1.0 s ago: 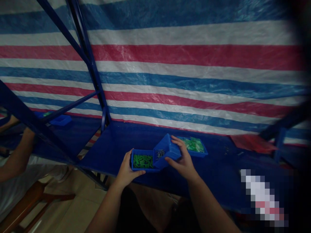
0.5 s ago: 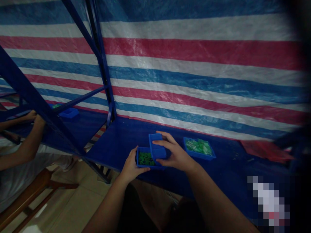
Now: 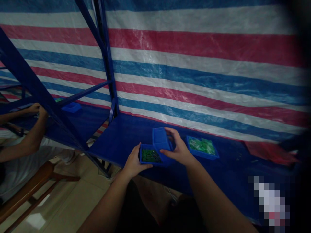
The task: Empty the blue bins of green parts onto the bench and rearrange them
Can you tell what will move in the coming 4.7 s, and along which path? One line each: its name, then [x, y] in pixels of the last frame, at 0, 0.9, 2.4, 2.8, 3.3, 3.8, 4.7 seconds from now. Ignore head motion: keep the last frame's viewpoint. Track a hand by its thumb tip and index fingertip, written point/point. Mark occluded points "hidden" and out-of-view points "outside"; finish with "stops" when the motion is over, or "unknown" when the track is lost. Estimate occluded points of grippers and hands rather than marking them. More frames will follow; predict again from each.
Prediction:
blue plastic bin: [152, 157] [157, 160] [158, 162] [159, 170] [165, 182] [155, 170] [148, 161]
blue plastic bin: [162, 140] [159, 153] [159, 153] [159, 162] [165, 173] [153, 160] [139, 145]
left hand: [151, 166]/[142, 143] [152, 167]/[144, 142] [155, 169]/[146, 147] [152, 178]/[147, 155] [156, 186]/[154, 161] [149, 176]/[140, 155] [144, 167]/[130, 148]
right hand: [161, 150]/[165, 128] [166, 163]/[174, 149] [164, 170]/[170, 150] [165, 182]/[170, 159] [173, 190]/[177, 164] [182, 174]/[183, 151] [160, 156]/[157, 153]

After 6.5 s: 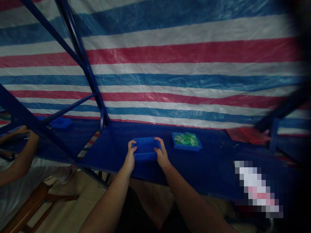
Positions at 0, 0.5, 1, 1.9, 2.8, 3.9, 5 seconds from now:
blue plastic bin: [146, 156] [151, 169] [154, 172] [152, 159] stops
blue plastic bin: [146, 148] [151, 160] [154, 162] [153, 151] [157, 149] stops
left hand: [134, 153]/[133, 149] [139, 158]/[138, 152] [140, 160]/[140, 155] [136, 144]/[139, 139] [138, 146]/[137, 142] [137, 145]/[134, 137] [139, 146]/[141, 141]
right hand: [157, 156]/[156, 146] [162, 157]/[161, 148] [165, 164]/[164, 154] [157, 164]/[163, 153] [158, 163]/[164, 154] stops

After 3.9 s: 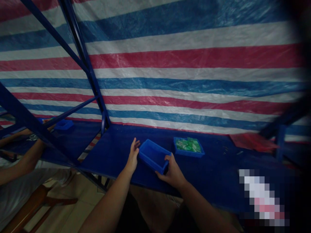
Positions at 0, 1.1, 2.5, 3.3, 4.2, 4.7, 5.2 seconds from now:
blue plastic bin: [154, 162] [155, 162] [157, 169] [154, 144] [154, 151] [159, 165] [155, 152]
blue plastic bin: [155, 155] [157, 154] [159, 158] [156, 155] [156, 163] [162, 147] [156, 162]
left hand: [137, 147]/[135, 139] [140, 148]/[141, 143] [149, 176]/[145, 147] [148, 138]/[148, 144] [147, 146]/[149, 152] [146, 167]/[144, 144] [148, 147]/[150, 150]
right hand: [158, 168]/[164, 158] [159, 167]/[166, 157] [168, 166]/[166, 151] [161, 138]/[158, 143] [164, 145]/[159, 151] [168, 166]/[170, 141] [163, 150]/[161, 151]

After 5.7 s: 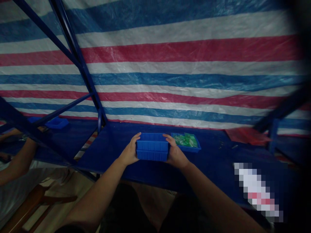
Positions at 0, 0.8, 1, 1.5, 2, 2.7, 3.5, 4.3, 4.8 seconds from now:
blue plastic bin: [152, 154] [152, 157] [153, 155] [149, 158] [130, 162] [148, 149] [138, 148] [111, 154] [112, 154]
blue plastic bin: [152, 142] [157, 142] [181, 133] [160, 128] [125, 137] stops
pile of small green plastic parts: hidden [151, 155] [152, 154] [147, 158] [128, 160] [154, 160] [159, 156] [153, 154] [157, 154]
small metal screws: hidden hidden [149, 155] [141, 159] hidden hidden hidden hidden hidden
left hand: [145, 156]/[140, 137] [148, 165]/[139, 139] [148, 165]/[143, 140] [145, 169]/[139, 148] [126, 169]/[115, 152] [150, 155]/[148, 137] [140, 148]/[132, 135] [115, 165]/[97, 155] [156, 170]/[148, 146]
right hand: [159, 157]/[165, 139] [165, 153]/[170, 147] [191, 145]/[179, 137] [163, 135]/[170, 131] [140, 136]/[141, 138] [165, 156]/[166, 154] [189, 157]/[202, 153] [156, 160]/[167, 149] [165, 154]/[173, 148]

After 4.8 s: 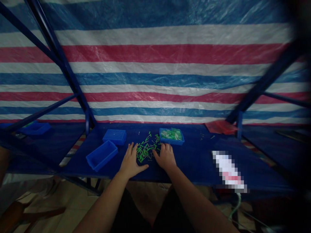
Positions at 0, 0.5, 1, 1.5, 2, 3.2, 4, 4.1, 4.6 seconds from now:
blue plastic bin: [172, 137] [171, 133] [181, 132] [177, 132] [164, 134] [159, 140] [165, 138] stops
pile of small green plastic parts: [147, 150] [153, 149] [151, 152] [153, 149] [152, 152] [155, 154] [156, 155] [158, 155] [160, 153]
clear bags of green parts: [171, 134] [172, 131] [180, 130] [177, 129] [164, 131] [159, 137] [166, 135] stops
left hand: [146, 166]/[138, 144] [151, 148]/[144, 134] [160, 139]/[158, 130] [153, 152]/[154, 138] [155, 149]/[151, 138] [164, 166]/[146, 142] [160, 164]/[149, 141] [163, 168]/[152, 142] [167, 163]/[157, 141]
right hand: [155, 149]/[161, 143] [167, 141]/[167, 137] [179, 137]/[180, 136] [176, 138]/[175, 135] [165, 142]/[165, 133] [162, 147]/[168, 136] [166, 143]/[175, 137] [166, 143]/[175, 137] [168, 141]/[177, 136]

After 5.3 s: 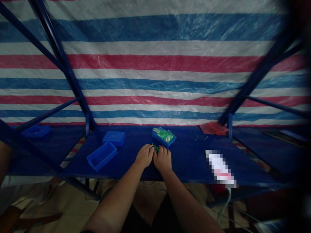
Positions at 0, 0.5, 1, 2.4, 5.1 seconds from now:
blue plastic bin: [164, 138] [164, 138] [164, 138] [164, 137] [167, 127]
pile of small green plastic parts: [155, 149] [154, 152] [152, 155] [151, 157] [151, 157]
clear bags of green parts: [164, 135] [164, 135] [164, 135] [165, 134] [171, 150]
left hand: [153, 147]/[155, 145] [154, 147]/[156, 146] [150, 148]/[153, 150] [126, 217]/[131, 214] unknown
right hand: [155, 150]/[159, 145] [153, 152]/[153, 145] [154, 152]/[151, 146] [165, 143]/[175, 134] [171, 133]/[174, 130]

